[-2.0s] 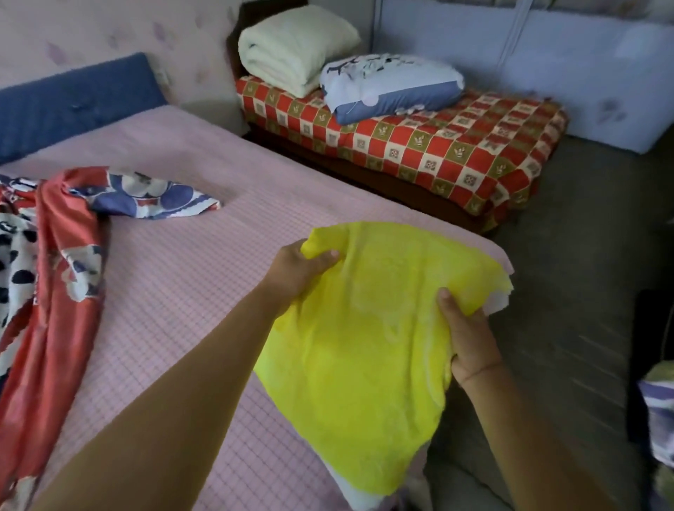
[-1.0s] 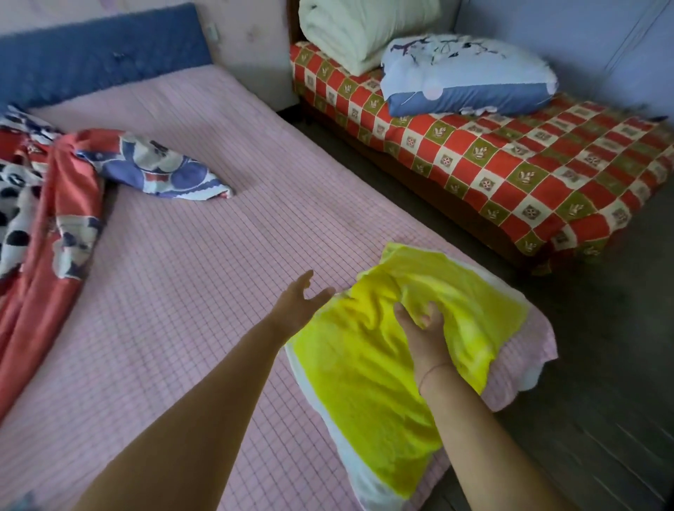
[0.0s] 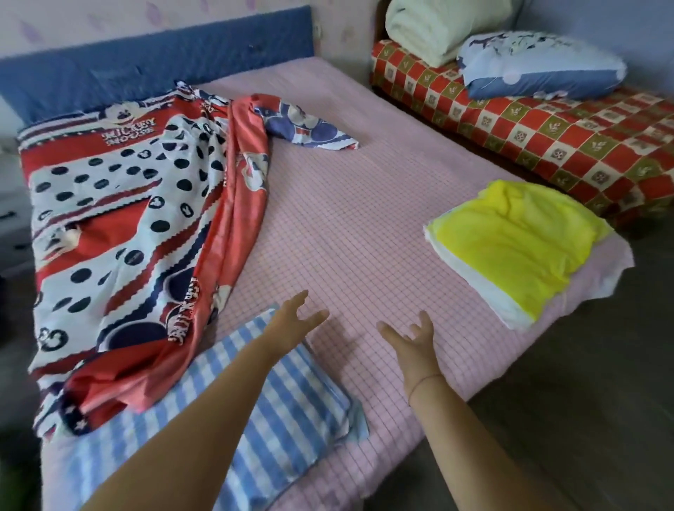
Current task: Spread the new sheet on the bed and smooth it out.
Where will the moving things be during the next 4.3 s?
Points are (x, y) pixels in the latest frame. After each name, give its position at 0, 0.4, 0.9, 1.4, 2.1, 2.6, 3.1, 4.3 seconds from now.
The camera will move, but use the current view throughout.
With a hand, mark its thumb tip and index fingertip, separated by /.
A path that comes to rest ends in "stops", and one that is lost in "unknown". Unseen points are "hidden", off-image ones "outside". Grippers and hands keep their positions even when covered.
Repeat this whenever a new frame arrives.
blue and white checked pillow: (237, 421) (237, 421) (247, 446) (249, 454) (394, 393) (507, 284) (557, 216) (562, 206)
left hand: (327, 308)/(307, 289) (228, 409)/(210, 380) (178, 426)/(167, 393) (203, 391)/(195, 374) (386, 322)/(368, 316) (526, 205)/(497, 207) (569, 146)/(531, 137) (461, 216)/(430, 196)
right hand: (378, 321)/(420, 304) (268, 449)/(324, 415) (210, 486)/(261, 493) (217, 447)/(257, 459) (444, 406)/(454, 412) (602, 256)/(580, 278) (610, 187)/(612, 202) (529, 215)/(554, 214)

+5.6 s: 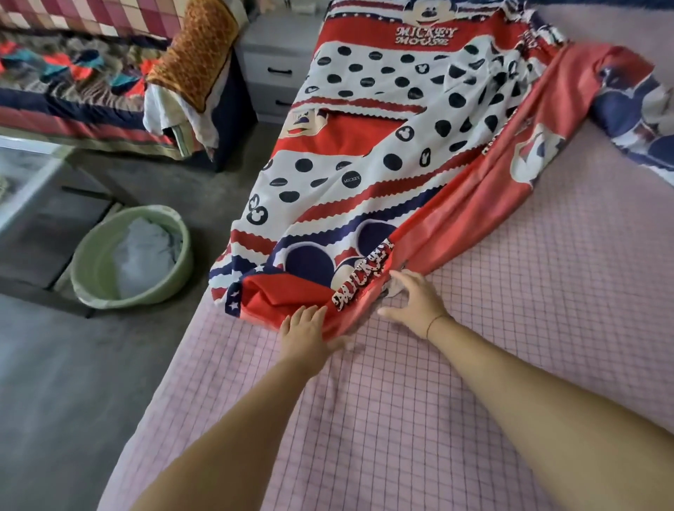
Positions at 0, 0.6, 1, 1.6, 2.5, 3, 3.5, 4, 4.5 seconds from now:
Mickey Mouse bed sheet: (411, 153) (390, 157) (382, 159) (397, 187) (347, 268) (353, 260) (369, 251) (357, 264) (371, 282)
left hand: (350, 332)/(325, 300) (318, 309)/(305, 308) (302, 317)/(304, 328) (267, 379)/(283, 377) outside outside outside outside outside
right hand: (375, 311)/(389, 274) (363, 276)/(386, 270) (366, 279)/(380, 287) (444, 377)/(426, 362) outside outside (418, 414)/(424, 415) outside outside

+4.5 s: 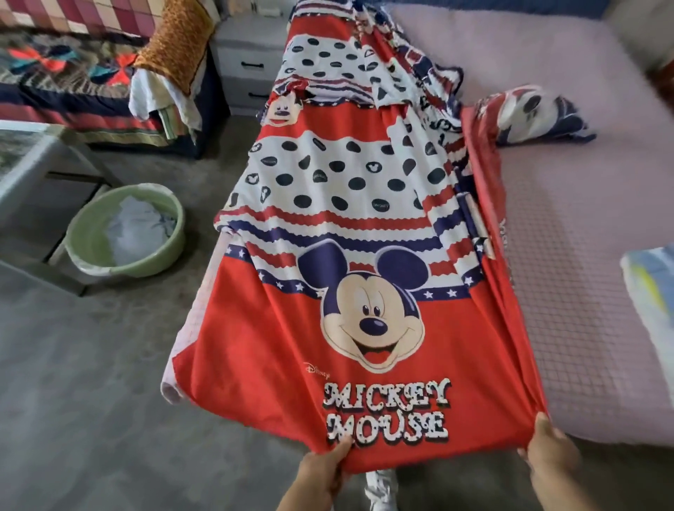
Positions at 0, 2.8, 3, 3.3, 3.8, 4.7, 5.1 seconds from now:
Mickey Mouse bed sheet: (363, 195) (346, 197) stops

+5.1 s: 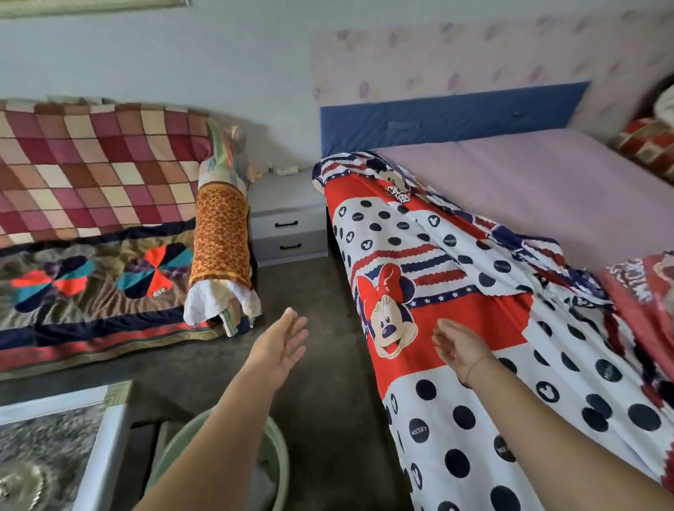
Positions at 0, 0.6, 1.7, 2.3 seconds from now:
left hand: (294, 310)/(303, 314) (330, 181)/(334, 192) (412, 142)/(413, 148) (455, 157)/(451, 162)
right hand: (438, 322)/(435, 323) (431, 224)/(431, 221) (455, 182)/(457, 185) (488, 195)/(484, 194)

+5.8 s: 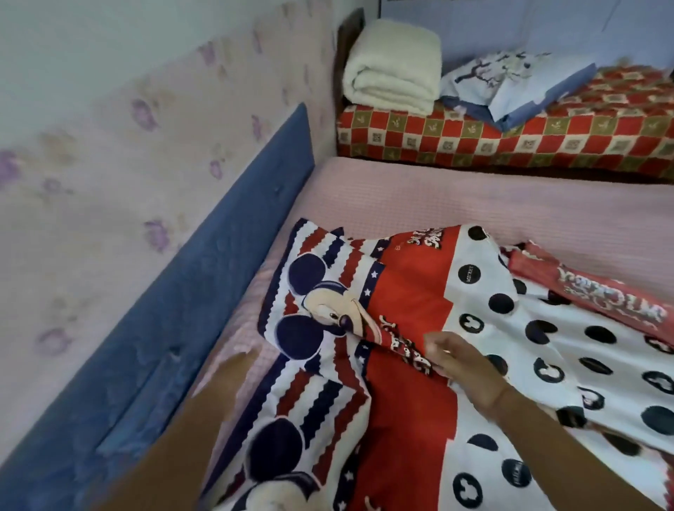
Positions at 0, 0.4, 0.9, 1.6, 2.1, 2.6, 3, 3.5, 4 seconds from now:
Mickey Mouse bed sheet: (463, 369) (391, 440) (325, 396) (253, 376) (268, 360) (268, 353) (269, 360) (438, 358) (438, 358)
right hand: (423, 345)/(420, 344) (320, 382)/(328, 385) (274, 364)/(303, 340) (249, 250)/(249, 244) (250, 275)/(255, 265) (251, 287)/(256, 276) (245, 294)/(253, 283) (159, 450)/(171, 426) (154, 463)/(165, 433)

